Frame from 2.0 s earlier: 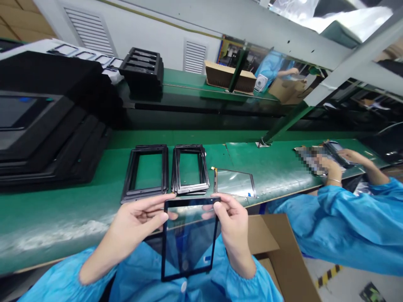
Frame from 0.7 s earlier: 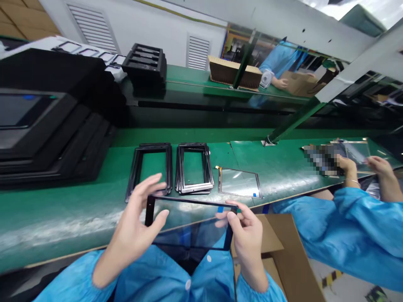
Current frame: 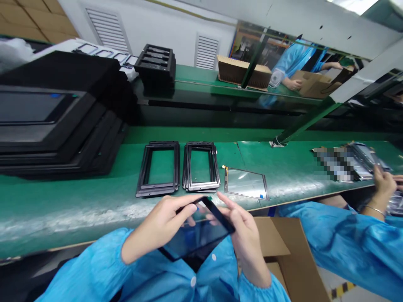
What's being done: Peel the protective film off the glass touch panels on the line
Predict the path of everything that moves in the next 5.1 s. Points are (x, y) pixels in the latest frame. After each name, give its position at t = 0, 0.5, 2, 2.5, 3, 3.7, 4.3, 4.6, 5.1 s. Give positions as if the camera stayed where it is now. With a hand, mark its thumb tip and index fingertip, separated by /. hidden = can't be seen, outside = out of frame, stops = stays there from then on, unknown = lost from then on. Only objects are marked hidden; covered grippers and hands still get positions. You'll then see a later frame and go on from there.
black-framed glass touch panel: (196, 229) (195, 237) (184, 227) (117, 154) (44, 76) stops
glass touch panel with flex cable: (246, 184) (246, 184) (246, 184) (246, 184) (246, 184) (267, 217) (219, 227) (217, 229) (215, 222)
thin black bezel frame: hidden hidden hidden hidden (200, 169) (206, 166) (199, 201) (203, 207) (213, 219)
left hand: (198, 206)/(207, 199) (191, 206)/(197, 198) (184, 202)/(193, 176) unknown
right hand: (228, 206)/(216, 197) (236, 200)/(223, 207) (229, 199)/(220, 185) unknown

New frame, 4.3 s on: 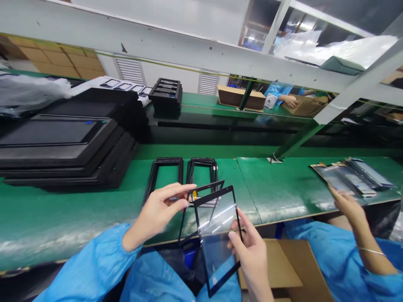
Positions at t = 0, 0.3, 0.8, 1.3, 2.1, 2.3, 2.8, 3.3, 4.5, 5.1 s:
glass touch panel with flex cable: (219, 239) (217, 241) (214, 232) (212, 228) (213, 227) (210, 241) (210, 245) (201, 233) (195, 241) (200, 243)
thin black bezel frame: (200, 215) (204, 221) (214, 235) (213, 230) (214, 230) (210, 245) (207, 249) (199, 236) (195, 245) (199, 247)
left hand: (190, 199)/(197, 186) (191, 203)/(197, 190) (197, 205)/(199, 190) (195, 204)/(196, 188) (197, 204)/(197, 189) (198, 214)/(199, 200) (199, 227)/(206, 212) (185, 214)/(180, 199) (196, 220)/(204, 221) (194, 213)/(197, 208)
right hand: (232, 229)/(236, 211) (230, 230)/(235, 211) (227, 229)/(237, 212) (225, 228)/(234, 211) (227, 230)/(237, 211) (240, 218)/(244, 199) (223, 218)/(221, 212) (244, 216)/(234, 221) (226, 223)/(222, 221) (232, 212)/(220, 219)

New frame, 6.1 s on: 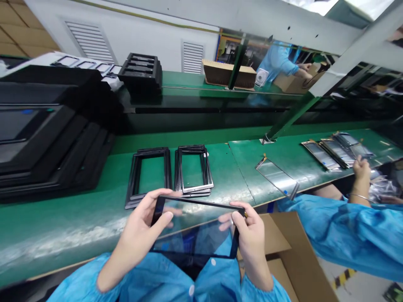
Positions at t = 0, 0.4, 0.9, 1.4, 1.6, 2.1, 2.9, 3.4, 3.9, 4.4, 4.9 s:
glass touch panel with flex cable: (195, 227) (191, 238) (157, 190) outside outside outside stops
thin black bezel frame: (195, 227) (191, 238) (159, 190) outside outside outside outside outside outside outside hidden
glass touch panel with flex cable: (276, 177) (276, 177) (276, 177) (276, 177) (276, 177) (257, 201) (216, 235) (197, 238) (186, 234) (187, 229) (192, 253)
thin black bezel frame: hidden hidden hidden hidden (194, 172) (193, 171) (198, 207) (194, 211) (203, 220) (203, 219) (199, 239)
left hand: (171, 207)/(170, 189) (189, 215)/(198, 211) (135, 203)/(139, 184) outside outside (182, 152)/(180, 149) (175, 182)/(177, 166) (171, 200)/(172, 183) (176, 200)/(176, 183) (178, 198)/(177, 181) (176, 215)/(178, 200)
right hand: (232, 208)/(230, 205) (225, 214)/(223, 212) (202, 191)/(202, 178) (228, 195)/(229, 182) (253, 180)/(253, 169) (237, 215)/(241, 198) (228, 212)/(235, 191) (216, 216)/(224, 194) (212, 217)/(221, 196) (214, 217)/(222, 197) (225, 202)/(222, 197)

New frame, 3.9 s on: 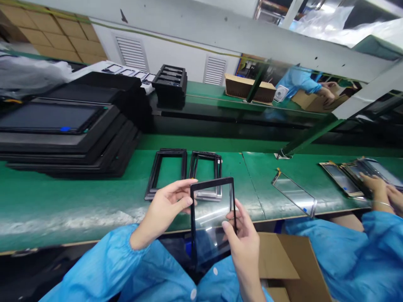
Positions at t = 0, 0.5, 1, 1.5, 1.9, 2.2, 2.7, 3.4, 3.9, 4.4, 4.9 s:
glass touch panel with flex cable: (213, 222) (213, 220) (216, 237) (212, 240) (210, 223) (210, 225) (205, 232) (209, 238) (214, 240) (213, 222) (216, 206)
thin black bezel frame: (213, 222) (213, 222) (208, 240) (205, 242) (203, 227) (202, 229) (200, 236) (202, 243) (203, 244) (207, 225) (216, 207)
left hand: (196, 197)/(196, 181) (197, 195)/(196, 181) (194, 210)/(195, 197) (204, 224)/(214, 204) (191, 204)/(184, 192) (189, 205)/(181, 193) (204, 215)/(210, 215) (203, 210)/(204, 204) (207, 225)/(215, 205) (195, 202)/(197, 185) (187, 186)/(191, 165)
right hand: (224, 219)/(234, 202) (225, 220)/(234, 203) (239, 207)/(237, 202) (226, 212)/(219, 211) (249, 210)/(240, 218) (252, 210)/(241, 218) (233, 219)/(228, 215) (240, 207)/(227, 218) (227, 211)/(218, 211) (244, 213)/(241, 210) (244, 202)/(243, 196)

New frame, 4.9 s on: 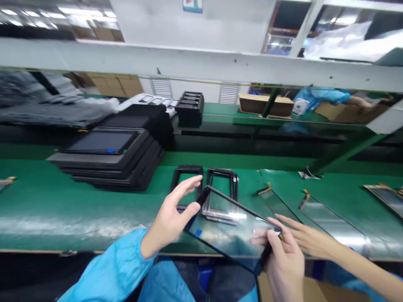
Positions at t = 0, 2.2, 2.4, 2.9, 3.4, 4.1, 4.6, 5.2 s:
glass touch panel with flex cable: (232, 229) hidden (142, 111) stops
glass touch panel with flex cable: (281, 211) (281, 211) (274, 211) (271, 237) (251, 263) (242, 252) (238, 247) (236, 251)
thin black bezel frame: hidden (218, 194) (218, 194) (220, 186) (227, 223) (237, 248) (236, 247) (232, 251)
left hand: (202, 204)/(206, 183) (154, 99)/(151, 98) (196, 146)/(195, 146) (213, 166)/(212, 160) (220, 205)/(221, 190) (220, 217)/(224, 200) (221, 218)/(223, 198) (220, 222)/(222, 205)
right hand: (263, 227)/(262, 220) (276, 211)/(276, 208) (266, 225)/(275, 216) (280, 257)/(270, 245) (265, 252)/(270, 231) (256, 249)/(264, 229) (250, 250)/(261, 229) (264, 243)/(274, 221)

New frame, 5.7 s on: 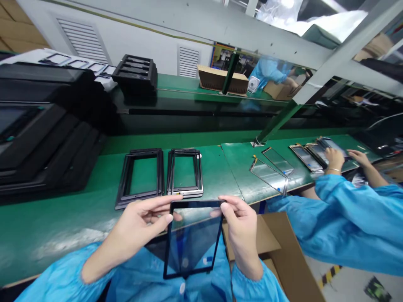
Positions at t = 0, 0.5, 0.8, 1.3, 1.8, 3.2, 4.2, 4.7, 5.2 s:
glass touch panel with flex cable: (193, 238) (190, 224) (191, 225) (190, 229) (175, 242) (193, 224) (112, 125) outside outside
thin black bezel frame: (193, 238) (190, 225) (191, 226) (190, 229) (175, 243) (193, 224) (112, 125) outside outside
left hand: (175, 213)/(181, 197) (173, 205)/(171, 192) (173, 207)/(165, 194) (179, 208)/(185, 186) (192, 217)/(206, 209) (174, 200)/(171, 193) (76, 147)/(90, 135) (17, 81)/(13, 94) (167, 151)/(165, 148)
right hand: (219, 201)/(216, 199) (230, 202)/(220, 209) (234, 203)/(225, 213) (222, 211)/(219, 207) (209, 217)/(204, 203) (228, 208)/(226, 198) (211, 186)/(213, 172) unknown

